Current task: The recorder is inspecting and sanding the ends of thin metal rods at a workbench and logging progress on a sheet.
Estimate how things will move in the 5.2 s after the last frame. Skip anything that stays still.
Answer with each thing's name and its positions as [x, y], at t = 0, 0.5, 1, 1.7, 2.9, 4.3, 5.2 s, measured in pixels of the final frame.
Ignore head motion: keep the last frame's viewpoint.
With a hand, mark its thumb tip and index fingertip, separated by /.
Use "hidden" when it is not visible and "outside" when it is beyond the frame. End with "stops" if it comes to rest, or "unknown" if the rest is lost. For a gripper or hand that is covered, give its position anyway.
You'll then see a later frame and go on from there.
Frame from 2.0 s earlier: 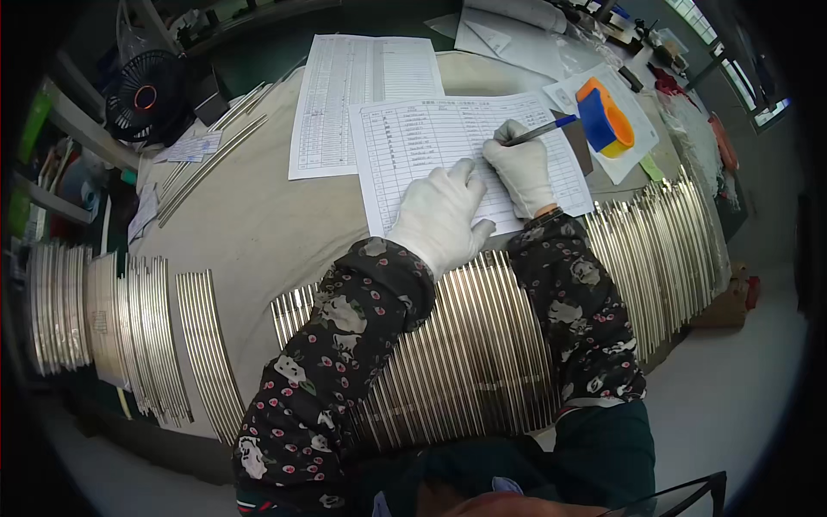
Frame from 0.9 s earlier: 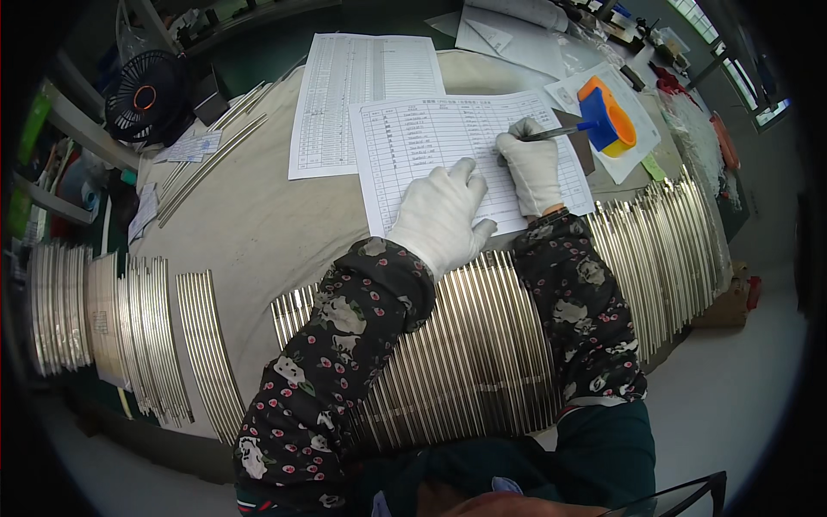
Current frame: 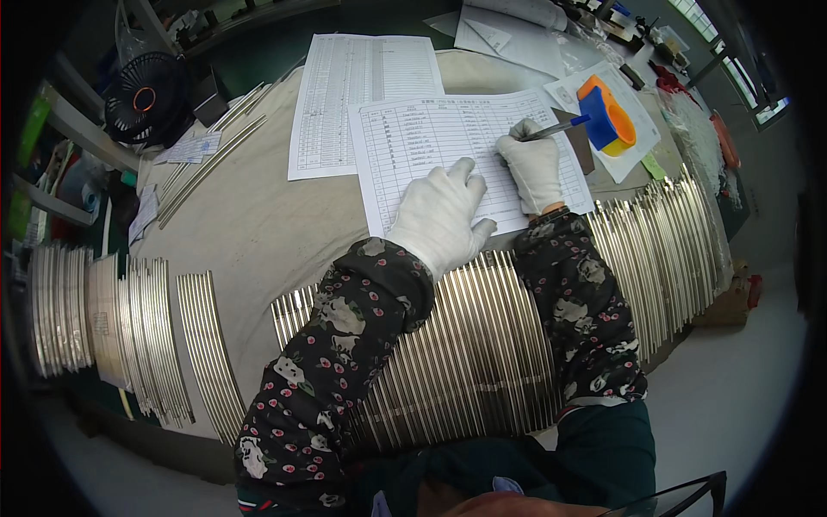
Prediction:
pen with blue cap: [552, 131] [549, 154] [537, 164] [599, 111] [483, 142] stops
printed paper log sheet: [465, 160] [461, 159] [449, 151] [541, 46] [553, 57] stops
wide row of thin metal rods: [446, 349] [446, 349] [446, 349] [446, 349] [438, 341] [421, 352] [480, 347]
left hand: [485, 226]/[465, 185] [467, 289]/[462, 233] [358, 403]/[331, 349] [352, 398]/[317, 351] [376, 422]/[360, 362] [332, 427]/[311, 366] [495, 268]/[502, 197]
right hand: [499, 142]/[504, 145] [550, 133]/[566, 126] [545, 164]/[558, 151] [597, 114]/[608, 102] [520, 369]/[541, 312] [479, 388]/[506, 320] [575, 308]/[591, 291]

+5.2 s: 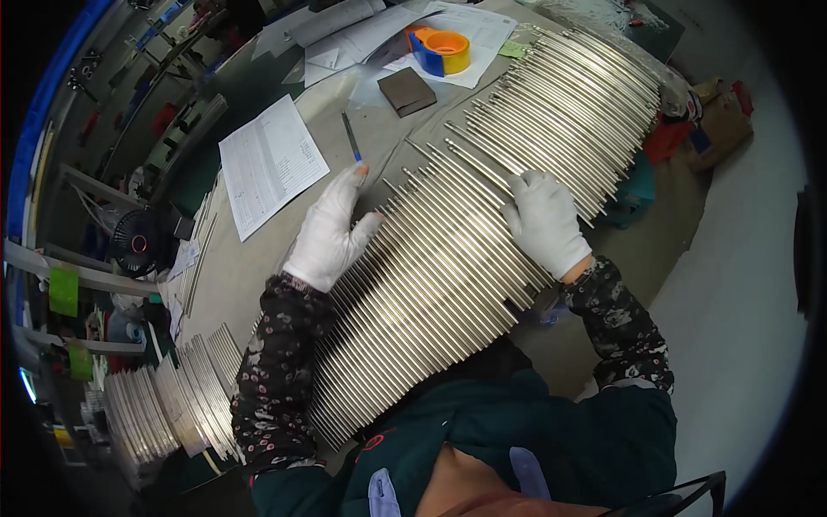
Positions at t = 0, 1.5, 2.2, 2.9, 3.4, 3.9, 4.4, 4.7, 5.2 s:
left hand: [380, 218]/[361, 168] [432, 182]/[449, 151] [416, 185]/[415, 148] [430, 216]/[435, 172] [482, 231]/[491, 186] [482, 231]/[489, 184] [478, 237]/[484, 191] [483, 235]/[489, 189] [479, 242]/[485, 193]
right hand: [504, 209]/[511, 186] [502, 224]/[508, 207] [572, 259]/[563, 228] [571, 268]/[565, 236] [577, 268]/[569, 246] [569, 265]/[564, 245] [542, 319]/[539, 325] [508, 343]/[514, 348] [504, 360]/[512, 361]

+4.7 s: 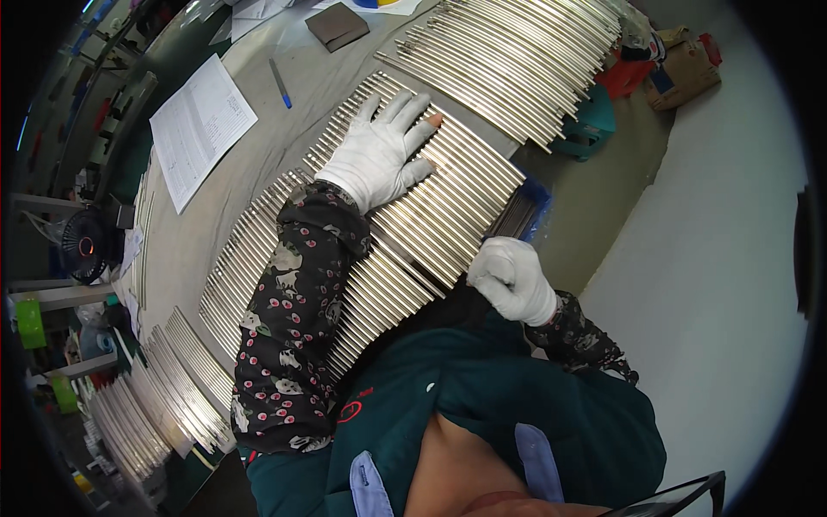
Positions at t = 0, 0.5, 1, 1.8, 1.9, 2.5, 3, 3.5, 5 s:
brown sanding block: [337, 26] [337, 26] [337, 26] [450, 56] [511, 114] [493, 175] [499, 183] [499, 246] [516, 232]
wide row of thin metal rods: [368, 233] [367, 233] [351, 242] [359, 234] [361, 238] [358, 221] stops
left hand: [432, 164]/[434, 116] [427, 172]/[430, 120] [439, 181]/[438, 135] [425, 164]/[425, 111] [420, 165]/[422, 112] [399, 172]/[393, 126] [402, 178]/[394, 130] [398, 179]/[390, 129] [389, 163]/[357, 117]
right hand: [472, 280]/[480, 285] [470, 299]/[480, 300] [425, 147]/[418, 137] [464, 84]/[458, 13] [523, 148]/[520, 75] [497, 206]/[485, 156] [512, 223]/[497, 175] [506, 284]/[495, 237] [519, 269]/[513, 220]

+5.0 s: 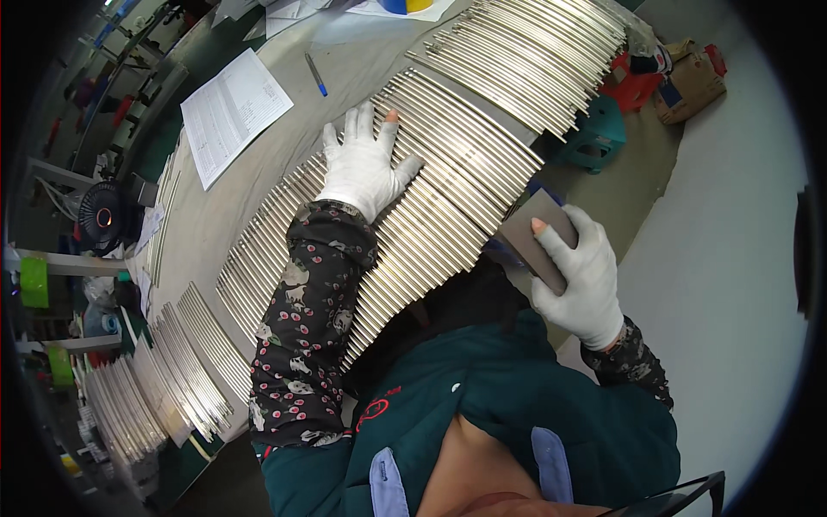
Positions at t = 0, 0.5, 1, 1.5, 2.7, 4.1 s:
brown sanding block: [541, 239] [498, 215] [540, 241] [470, 188] [512, 212] [462, 167]
left hand: [417, 161]/[387, 112] [417, 165]/[386, 117] [416, 165]/[386, 118] [402, 152]/[357, 114] [398, 153]/[355, 117] [390, 155]/[358, 120]
right hand: [542, 278]/[540, 225] [506, 253]/[498, 201] [544, 277]/[535, 226] [474, 222]/[463, 170] [517, 252]/[508, 198] [476, 201]/[462, 155]

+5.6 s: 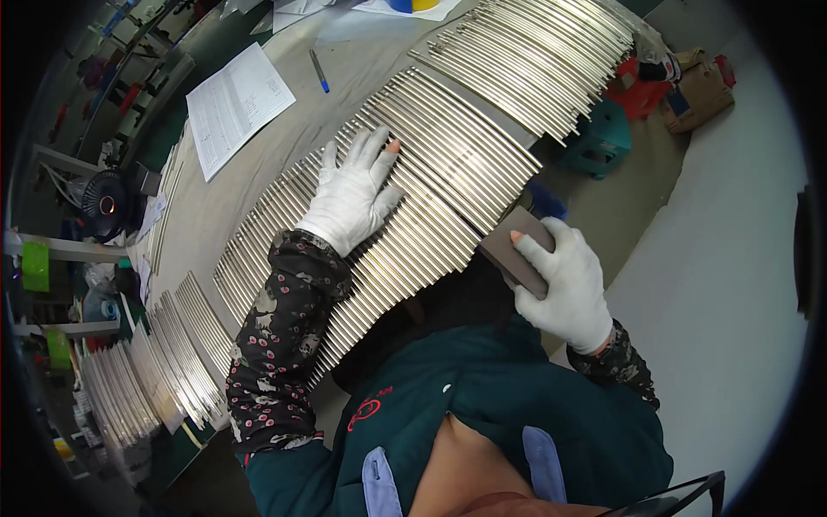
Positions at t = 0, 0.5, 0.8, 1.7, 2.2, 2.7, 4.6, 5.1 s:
brown sanding block: [519, 251] [513, 254] [504, 260] [561, 234] [486, 205] [496, 280] [478, 242] [446, 238]
wide row of thin metal rods: [377, 222] [371, 215] [371, 214] [380, 221] [376, 226] [372, 231] [335, 249] [339, 251]
left hand: [396, 190]/[388, 143] [400, 182]/[391, 135] [403, 181]/[393, 134] [429, 246]/[443, 198] unknown
right hand: [524, 288]/[519, 237] [520, 294]/[513, 241] [512, 298]/[503, 247] [557, 268]/[565, 216] [496, 245]/[491, 194] [501, 315]/[495, 267] [497, 278]/[470, 219] [468, 274]/[432, 219]

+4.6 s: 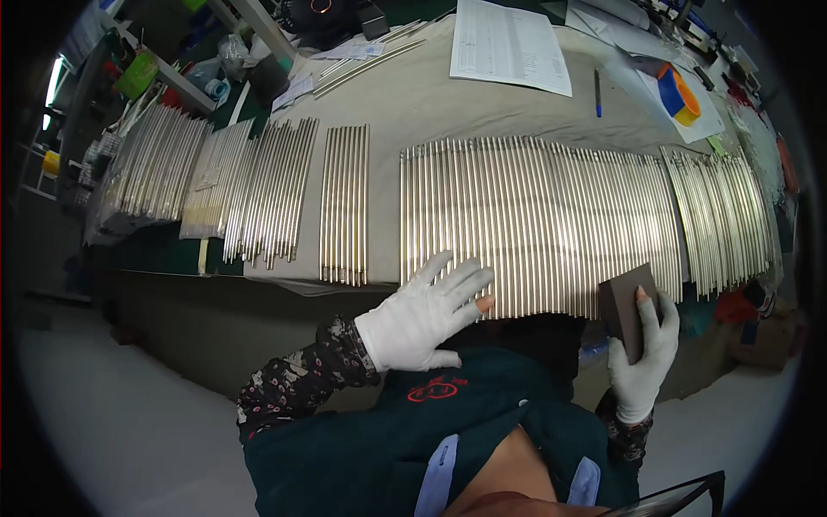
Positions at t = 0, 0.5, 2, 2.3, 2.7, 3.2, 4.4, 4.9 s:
brown sanding block: [629, 310] [620, 290] [602, 98] stops
wide row of thin metal rods: [536, 227] [536, 231] [537, 231] [537, 230] [537, 230] [541, 226] [573, 226] [578, 228]
left hand: [458, 361]/[484, 290] [450, 350]/[484, 289] [481, 345]/[510, 279] [481, 341]/[518, 272] [480, 339]/[505, 270] [469, 343]/[499, 265] [501, 363]/[533, 292] [519, 356]/[546, 288]
right hand: [620, 343]/[644, 291] [611, 326]/[631, 271] [544, 339]/[548, 265] [541, 331]/[546, 262] [507, 342]/[510, 269] [598, 273]/[625, 212] [628, 315]/[646, 263] [636, 329]/[642, 328]

